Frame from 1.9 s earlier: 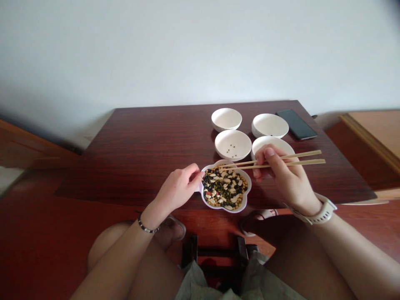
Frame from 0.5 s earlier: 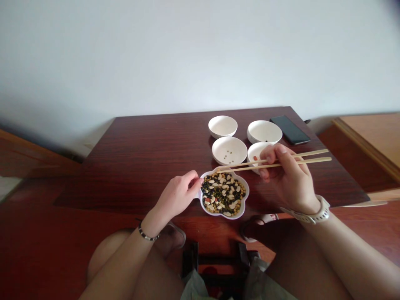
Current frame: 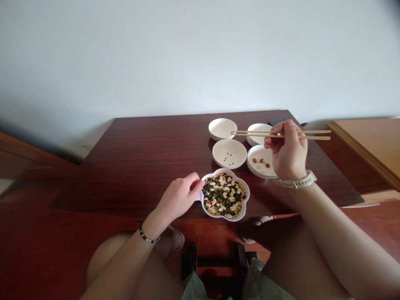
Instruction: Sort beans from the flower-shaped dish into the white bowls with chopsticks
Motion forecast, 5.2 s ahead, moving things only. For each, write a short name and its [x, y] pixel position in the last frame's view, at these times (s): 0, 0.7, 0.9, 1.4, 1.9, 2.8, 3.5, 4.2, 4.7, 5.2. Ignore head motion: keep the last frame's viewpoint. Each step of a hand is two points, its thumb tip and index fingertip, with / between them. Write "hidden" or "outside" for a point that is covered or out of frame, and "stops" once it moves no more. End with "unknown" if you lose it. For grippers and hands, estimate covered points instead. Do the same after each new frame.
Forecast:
pair of wooden chopsticks: [281, 134] [281, 140] [274, 147] [261, 147] [262, 146] [263, 146] [280, 135] [263, 171] [256, 173] [259, 172]
right hand: [289, 119]/[279, 134] [282, 125]/[276, 140] [272, 133]/[265, 147] [256, 136]/[252, 149] [257, 134]/[254, 148] [258, 133]/[256, 147] [279, 121]/[270, 135] [260, 161]/[254, 174] [252, 165]/[245, 178] [256, 161]/[250, 175]

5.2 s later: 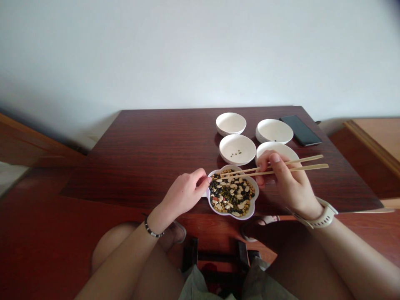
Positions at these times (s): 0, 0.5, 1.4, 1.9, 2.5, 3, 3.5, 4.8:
pair of wooden chopsticks: [274, 169] [279, 167] [288, 119] [317, 122] [330, 120] [334, 127] hidden [336, 157]
flower-shaped dish of mixed beans: [233, 192] [233, 192] [233, 192] [233, 192] [233, 192] [221, 194] [209, 187] [200, 182]
white bowl with black beans: [274, 132] [274, 132] [274, 132] [274, 132] [274, 132] [274, 132] [274, 132] [296, 140]
white bowl with red peanuts: [277, 156] [277, 156] [277, 156] [277, 156] [277, 156] [277, 156] [277, 156] [318, 174]
left hand: [209, 179]/[204, 187] [207, 178]/[201, 187] [200, 180]/[195, 188] [200, 179]/[193, 187] [200, 177]/[194, 186] [200, 177]/[194, 186] [189, 172]/[182, 181] [237, 137]/[240, 136]
right hand: [271, 156]/[262, 172] [281, 151]/[271, 169] [301, 101]/[284, 118] [337, 102]/[315, 116] [358, 104]/[329, 116] [372, 104]/[334, 123] unknown

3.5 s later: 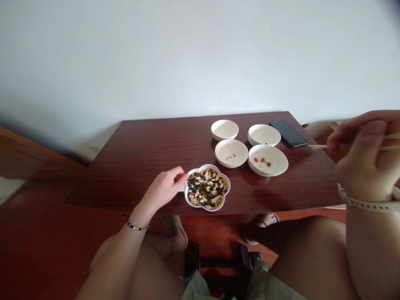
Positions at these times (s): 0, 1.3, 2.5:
pair of wooden chopsticks: hidden [315, 156] [353, 159]
flower-shaped dish of mixed beans: [206, 187] [198, 184] [198, 184]
white bowl with green beans: [231, 153] [234, 156] [240, 176]
white bowl with pale seeds: [224, 130] [231, 131] [271, 156]
white bowl with black beans: [264, 136] [280, 143] [302, 155]
white bowl with red peanuts: [268, 160] [299, 171] [356, 182]
left hand: [188, 176]/[182, 184] [229, 142]/[233, 141] [252, 159]/[262, 168]

